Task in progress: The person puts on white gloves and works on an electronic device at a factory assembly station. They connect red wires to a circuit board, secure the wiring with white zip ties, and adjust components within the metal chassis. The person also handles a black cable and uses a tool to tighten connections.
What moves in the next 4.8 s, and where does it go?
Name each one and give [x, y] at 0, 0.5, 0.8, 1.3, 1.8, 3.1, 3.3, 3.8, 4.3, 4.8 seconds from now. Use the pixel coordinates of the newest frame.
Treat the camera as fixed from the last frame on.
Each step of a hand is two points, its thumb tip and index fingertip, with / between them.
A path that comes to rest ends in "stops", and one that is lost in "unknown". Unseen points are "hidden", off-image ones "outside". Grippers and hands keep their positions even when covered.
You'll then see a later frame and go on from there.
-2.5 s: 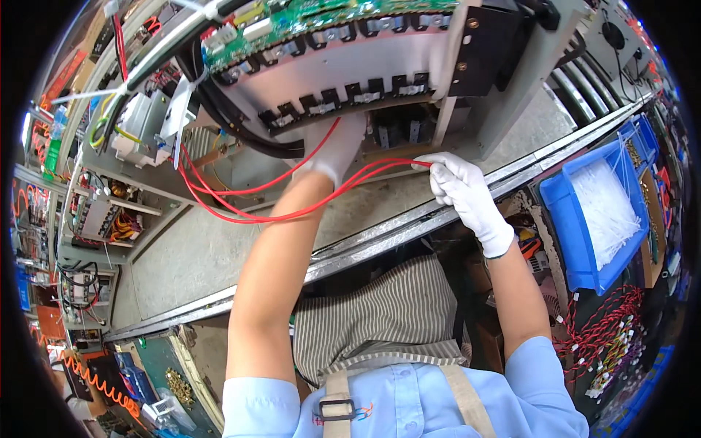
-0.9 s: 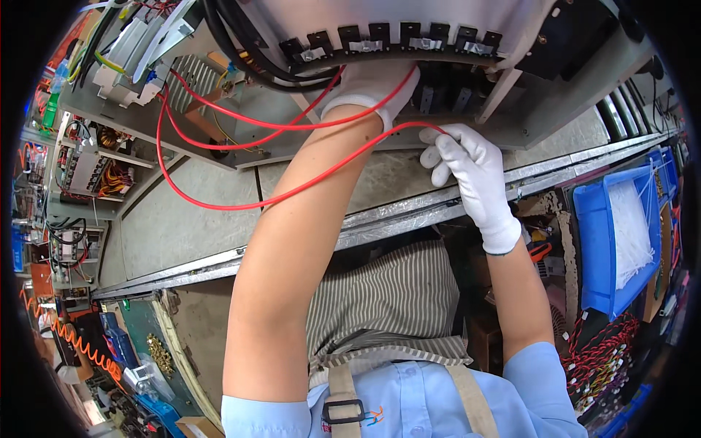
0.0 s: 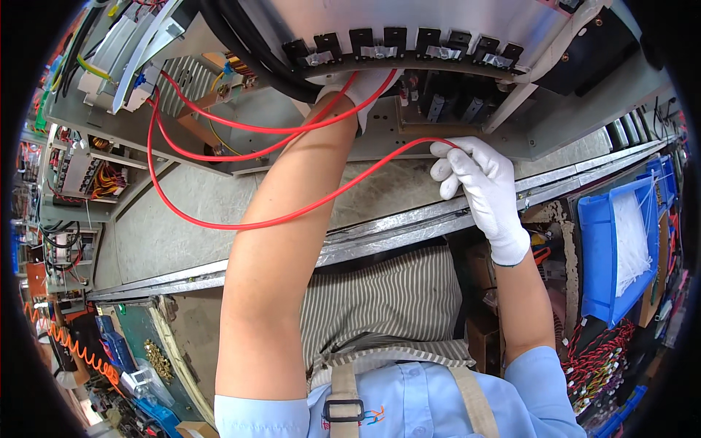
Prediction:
red wire: [274, 130] [276, 131] [271, 133] [280, 125] [272, 112] stops
red wire: [246, 227] [245, 225] [254, 214] [250, 231] [246, 297] [269, 159] [261, 162] [245, 158] [274, 138] [265, 141]
left hand: [403, 53]/[397, 46] [403, 48]/[398, 40] [402, 50]/[396, 40] [400, 46]/[393, 34] [420, 147]/[425, 132] [391, 55]/[390, 55] [393, 56]/[391, 55] [416, 57]/[411, 51] [406, 49]/[402, 44] [420, 58]/[418, 51]
right hand: [451, 151]/[435, 149] [451, 151]/[435, 149] [449, 151]/[432, 149] [441, 160]/[424, 151] [459, 144]/[436, 139] [467, 143]/[443, 131] [469, 144]/[444, 133] [464, 147]/[447, 134] [462, 147]/[445, 132] [445, 149]/[425, 139]

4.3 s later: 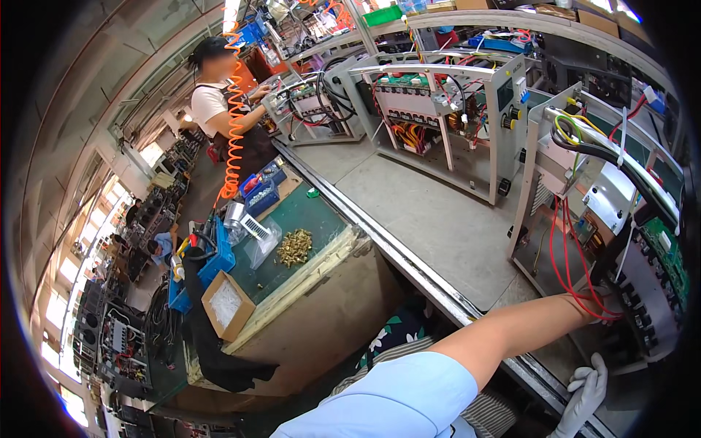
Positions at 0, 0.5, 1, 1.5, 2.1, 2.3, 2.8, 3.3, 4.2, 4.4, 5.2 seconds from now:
white zip tie: hidden hidden [581, 319] hidden hidden hidden [451, 257] [386, 235] [301, 206] [290, 203] [305, 189]
left hand: [626, 289]/[627, 283] [626, 302]/[629, 295] [557, 341]/[564, 330] [504, 349]/[500, 354] [508, 334]/[515, 327] [500, 331]/[500, 334] [439, 267]/[452, 268] [373, 250]/[387, 242] [302, 229]/[311, 213] [295, 229]/[302, 211] [306, 214]/[319, 197]
right hand: [595, 370]/[596, 355] [591, 362]/[589, 349] [585, 358]/[587, 343] [512, 333]/[514, 326] [530, 328]/[529, 327] [521, 327]/[525, 323] [523, 311]/[541, 299] [522, 311]/[538, 302] [486, 293]/[503, 290] [480, 284]/[495, 280] [477, 311]/[481, 318]

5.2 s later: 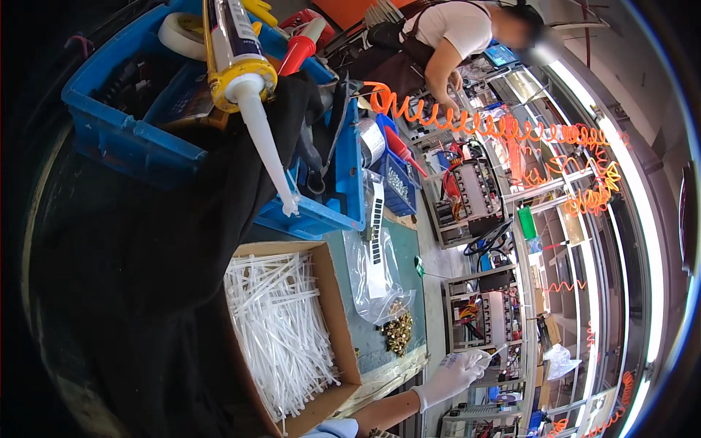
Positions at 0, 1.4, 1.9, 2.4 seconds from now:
white zip tie: [494, 353] [472, 370] [467, 368] [458, 366]
left hand: [481, 368]/[485, 359] [461, 380]/[466, 373] [460, 377]/[461, 369] [450, 376]/[448, 369]
right hand: outside [419, 429]/[430, 423] [414, 428]/[424, 422] [414, 426]/[423, 420]

